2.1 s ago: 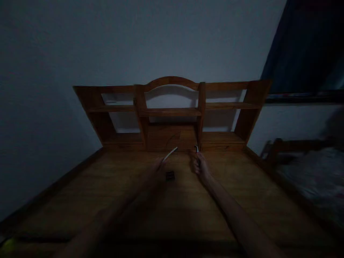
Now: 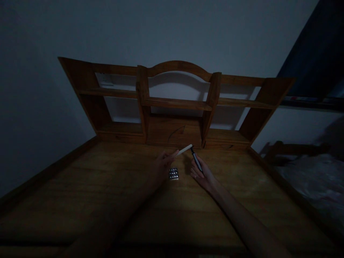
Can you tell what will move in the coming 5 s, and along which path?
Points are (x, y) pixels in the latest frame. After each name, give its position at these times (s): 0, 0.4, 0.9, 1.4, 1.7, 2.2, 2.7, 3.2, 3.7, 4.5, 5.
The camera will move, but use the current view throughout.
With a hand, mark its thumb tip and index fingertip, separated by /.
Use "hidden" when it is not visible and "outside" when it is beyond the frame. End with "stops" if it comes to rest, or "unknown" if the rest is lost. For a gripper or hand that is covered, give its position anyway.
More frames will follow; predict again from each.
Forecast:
slim white brush: (183, 150) (183, 150) (183, 151) (181, 150) (185, 153) (180, 149) (179, 149) (175, 147) (184, 151) (182, 152) (174, 147)

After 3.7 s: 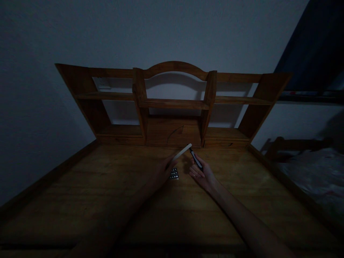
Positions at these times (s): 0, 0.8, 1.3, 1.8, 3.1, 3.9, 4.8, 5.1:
slim white brush: (182, 151) (180, 152) (172, 147) (175, 147) (178, 148) (177, 149) (179, 149) (174, 148)
left hand: (176, 161)/(178, 156) (174, 160)/(176, 157) (170, 156)/(172, 156) (171, 157)/(175, 157) (173, 158)/(175, 156) (173, 158)/(175, 157) (173, 159)/(175, 157) (170, 157)/(172, 156)

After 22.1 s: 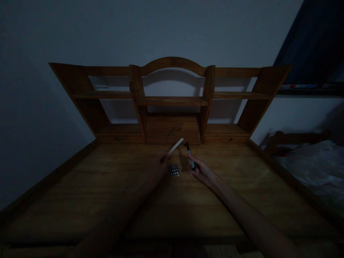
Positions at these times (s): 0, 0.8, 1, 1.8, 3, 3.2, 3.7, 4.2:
slim white brush: (175, 147) (187, 155) (182, 149) (185, 150) (184, 151) (182, 149) (181, 148) (183, 150)
black and silver razor: (191, 157) (199, 151) (197, 151) (198, 150) (196, 153) stops
left hand: (172, 155)/(173, 154) (179, 163)/(181, 161) (175, 159)/(177, 156) stops
right hand: (191, 155)/(190, 162) (200, 153)/(198, 150) (199, 153)/(197, 150) (198, 154)/(196, 152) (194, 157)/(192, 156) (194, 158)/(191, 156) stops

